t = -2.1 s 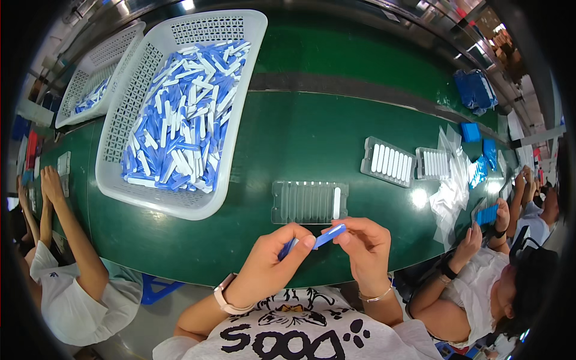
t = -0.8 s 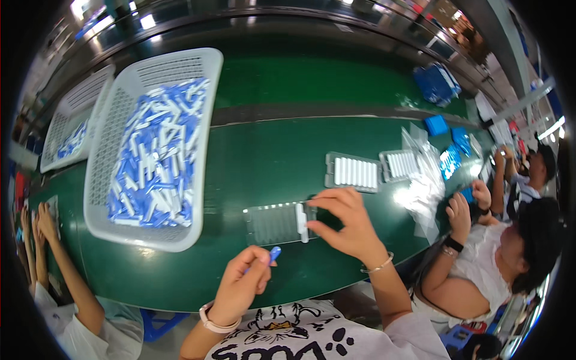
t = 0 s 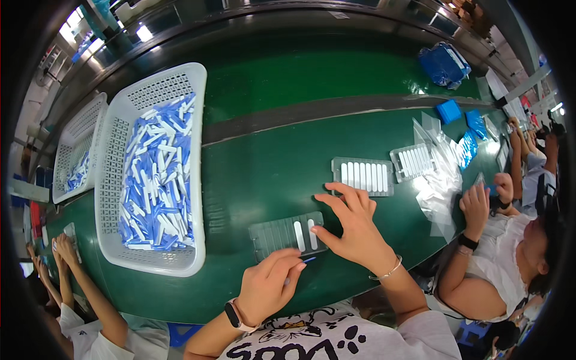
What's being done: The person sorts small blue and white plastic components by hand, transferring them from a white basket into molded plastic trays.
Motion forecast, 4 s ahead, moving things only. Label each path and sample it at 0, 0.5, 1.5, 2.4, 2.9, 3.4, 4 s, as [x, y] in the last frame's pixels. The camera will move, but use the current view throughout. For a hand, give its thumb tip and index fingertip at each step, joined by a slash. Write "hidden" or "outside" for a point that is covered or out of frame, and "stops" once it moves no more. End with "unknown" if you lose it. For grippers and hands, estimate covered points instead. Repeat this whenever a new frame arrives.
small bunch of blue and white pieces: [271, 274] [272, 272] [274, 293] [264, 285] [258, 275] [269, 279] [261, 268]
blue and white plastic piece: [308, 260] [302, 258] [309, 232] stops
blue and white plastic piece: hidden hidden [266, 273] [296, 219] [292, 241] stops
blue and white plastic piece: hidden hidden hidden [271, 269] [277, 258] [298, 265] [288, 246]
left hand: [300, 268]/[295, 266] [294, 262]/[291, 261] [274, 275]/[283, 251] [270, 271]/[285, 259] [273, 268]/[281, 273] [291, 275]/[292, 274] [271, 260]/[278, 250]
right hand: [319, 231]/[320, 201] [313, 263]/[309, 243] [309, 228]/[310, 216] [321, 220]/[314, 218] [309, 259]/[306, 247] [306, 269]/[292, 257] [307, 252]/[302, 248]

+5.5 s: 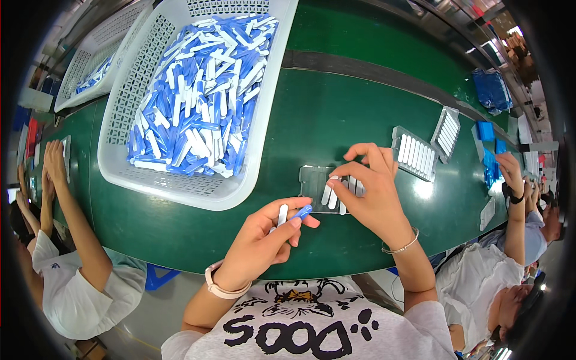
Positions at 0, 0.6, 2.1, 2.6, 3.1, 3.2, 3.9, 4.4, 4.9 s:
small bunch of blue and white pieces: [282, 217] [278, 233] hidden hidden hidden hidden hidden hidden hidden
blue and white plastic piece: [301, 213] [317, 221] [314, 191] [320, 186] stops
left hand: [296, 218]/[306, 203] [308, 230]/[309, 230] [300, 219]/[308, 193] [293, 222]/[307, 192] [298, 215]/[311, 184] [299, 215]/[316, 186] [309, 208]/[328, 187] [318, 208]/[338, 185] [324, 208]/[336, 180]
right hand: [337, 187]/[340, 180] [325, 228]/[315, 219] [323, 179]/[330, 175] [338, 218]/[335, 194] [336, 220]/[342, 192] [342, 222]/[349, 197] [335, 218]/[347, 193] [348, 221]/[356, 192] [347, 219]/[354, 187]

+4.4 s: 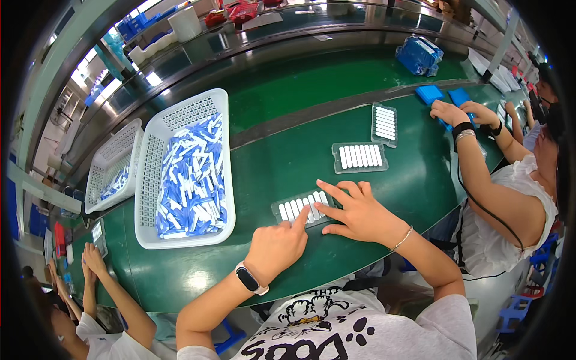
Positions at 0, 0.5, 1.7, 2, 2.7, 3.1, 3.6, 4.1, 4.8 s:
clear molded plastic tray: [304, 210] [304, 210] [347, 166] stops
small bunch of blue and white pieces: hidden hidden [275, 202] [186, 217] hidden hidden hidden hidden hidden
handful of blue and white pieces: hidden hidden hidden hidden [175, 203] [158, 161] [162, 153] [170, 157] [180, 178]
left hand: [299, 231]/[306, 208] [302, 229]/[305, 206] [277, 196]/[282, 176] [170, 200]/[177, 180] [109, 208]/[113, 204] [146, 176]/[151, 178] [142, 160]/[175, 145] [175, 155]/[185, 163] [185, 165]/[189, 165]
right hand: [327, 232]/[322, 207] [327, 232]/[320, 204] [327, 190]/[316, 168] [218, 192]/[206, 182] [190, 206]/[173, 193] [161, 166]/[162, 157] [158, 161]/[170, 155] [174, 118]/[170, 149] [158, 158]/[164, 167]

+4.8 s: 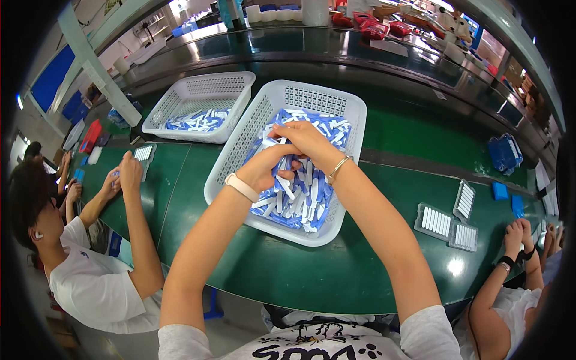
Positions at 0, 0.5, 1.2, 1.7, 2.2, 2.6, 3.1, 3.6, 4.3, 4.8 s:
handful of blue and white pieces: [286, 158] [287, 141] [287, 141] [261, 155] [271, 139] [270, 136] [297, 125] [289, 120] [279, 152] [276, 154]
left hand: [300, 149]/[303, 151] [286, 130]/[287, 146] [294, 145]/[296, 149] [250, 122]/[252, 133] [263, 120]/[278, 134] [258, 124]/[270, 132] [294, 109]/[303, 112] [288, 121]/[301, 118] [294, 151]/[293, 147] [282, 126]/[287, 140]
right hand: [273, 126]/[270, 136] [287, 116]/[277, 129] [290, 114]/[277, 131] [268, 149]/[267, 162] [274, 127]/[277, 130] [269, 143]/[266, 133] [286, 129]/[280, 113] [284, 118]/[285, 104] [279, 138]/[282, 146] [274, 129]/[269, 124]

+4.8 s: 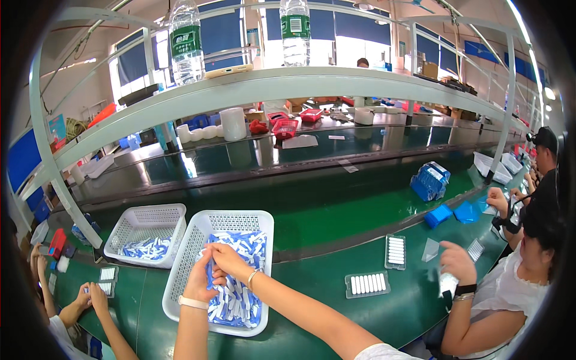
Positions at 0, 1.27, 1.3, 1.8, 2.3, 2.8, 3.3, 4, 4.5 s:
handful of blue and white pieces: [212, 272] [204, 271] [205, 272] [202, 274] [198, 276] [194, 268] [199, 262] [186, 261] [179, 265]
left hand: [210, 250]/[216, 260] [201, 255]/[210, 259] [201, 254]/[210, 259] [194, 252]/[206, 259] [193, 251]/[200, 256] [173, 249]/[183, 255] [178, 245]/[187, 250] [171, 239]/[182, 240] [162, 241]/[173, 257]
right hand: [205, 253]/[202, 248] [205, 253]/[205, 260] [206, 254]/[205, 262] [202, 253]/[202, 259] [201, 252]/[197, 254] [197, 271]/[204, 277] [203, 269]/[201, 270] [189, 270]/[196, 276] [188, 270]/[190, 272]

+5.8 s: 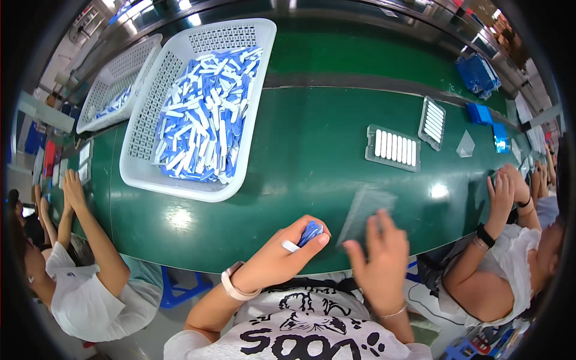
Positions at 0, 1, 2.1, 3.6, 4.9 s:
clear molded plastic tray: [366, 219] [322, 219] stops
handful of blue and white pieces: [307, 236] [334, 268] [310, 254] [299, 229] [290, 230]
blue and white plastic piece: hidden [343, 192] [336, 223] [349, 224] [349, 224]
blue and white plastic piece: hidden hidden hidden [335, 242] [342, 227]
left hand: [324, 237]/[322, 236] [328, 272]/[335, 245] [316, 251]/[303, 225] [315, 230]/[322, 229] [296, 226]/[306, 215]
right hand: [350, 244]/[376, 221] [356, 194]/[355, 194] [343, 215]/[346, 196] [349, 260]/[347, 252] [351, 221]/[356, 215]

